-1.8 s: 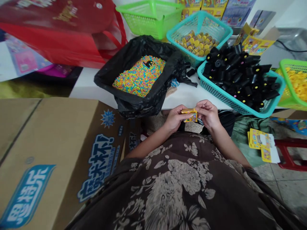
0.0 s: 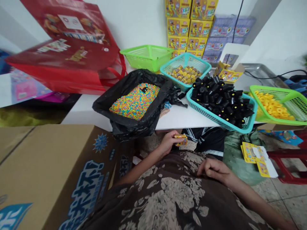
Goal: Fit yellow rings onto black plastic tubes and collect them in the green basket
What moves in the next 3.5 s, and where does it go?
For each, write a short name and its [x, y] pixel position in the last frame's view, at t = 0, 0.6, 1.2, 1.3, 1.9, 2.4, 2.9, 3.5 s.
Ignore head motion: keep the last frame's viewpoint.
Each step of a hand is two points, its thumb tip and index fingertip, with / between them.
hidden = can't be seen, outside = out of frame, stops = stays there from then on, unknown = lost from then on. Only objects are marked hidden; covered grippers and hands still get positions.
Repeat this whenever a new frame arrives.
small yellow packet: [181, 139] [181, 139] [181, 137] [183, 135] [188, 132] [186, 133] [188, 135] [189, 138]
left hand: [186, 140]/[179, 139] [187, 140]/[179, 139] [187, 137]/[179, 136] [186, 135]/[180, 134] [191, 132]/[184, 132] [189, 135]/[183, 134] [191, 136]/[185, 137] [191, 141]/[188, 140]
right hand: [205, 171]/[207, 177] [197, 164]/[190, 162] [190, 137]/[187, 135] [190, 135]/[187, 132] [190, 138]/[186, 129] [189, 142]/[185, 129] [191, 141]/[190, 129] [188, 142]/[185, 136]

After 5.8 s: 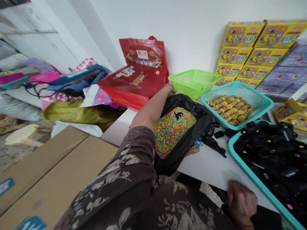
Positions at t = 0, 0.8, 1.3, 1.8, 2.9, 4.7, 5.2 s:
black-lined tray of colorful beads: hidden [171, 126] [168, 134] [189, 171] hidden outside outside
right hand: [229, 185]/[224, 182] [209, 173]/[208, 171] [181, 172]/[185, 164] [233, 223]/[234, 204] unknown

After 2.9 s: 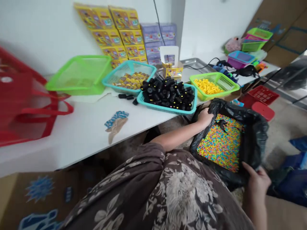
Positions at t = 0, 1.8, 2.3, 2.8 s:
black-lined tray of colorful beads: [224, 142] [216, 141] [200, 133] [200, 134]
left hand: [213, 115]/[215, 111] [202, 128]/[203, 127] [187, 124]/[189, 124] [179, 135]/[183, 129]
right hand: [243, 162]/[249, 164] [225, 166]/[228, 169] [206, 153]/[211, 159] [211, 149]/[216, 150]

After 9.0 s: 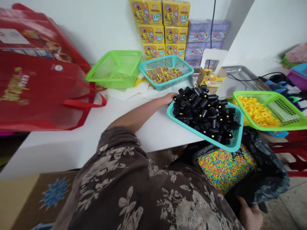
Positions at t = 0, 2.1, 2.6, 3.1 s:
empty green basket: [115, 69] [115, 69] [117, 70] [125, 92]
blue and beige cloth: hidden [101, 140] [89, 150] [89, 150]
left hand: [182, 100]/[180, 102] [136, 129]/[136, 125] [128, 88]/[121, 81] [142, 103]/[141, 101]

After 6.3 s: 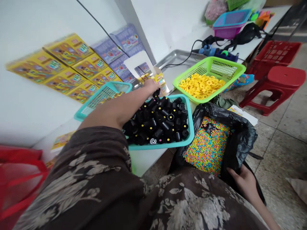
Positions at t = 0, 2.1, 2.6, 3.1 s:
black-lined tray of colorful beads: [210, 144] [213, 138] stops
empty green basket: hidden [65, 171] [81, 171] [102, 158]
right hand: [228, 166]/[228, 163] [42, 151]/[52, 138] [113, 190]/[114, 183] [136, 175]/[140, 167]

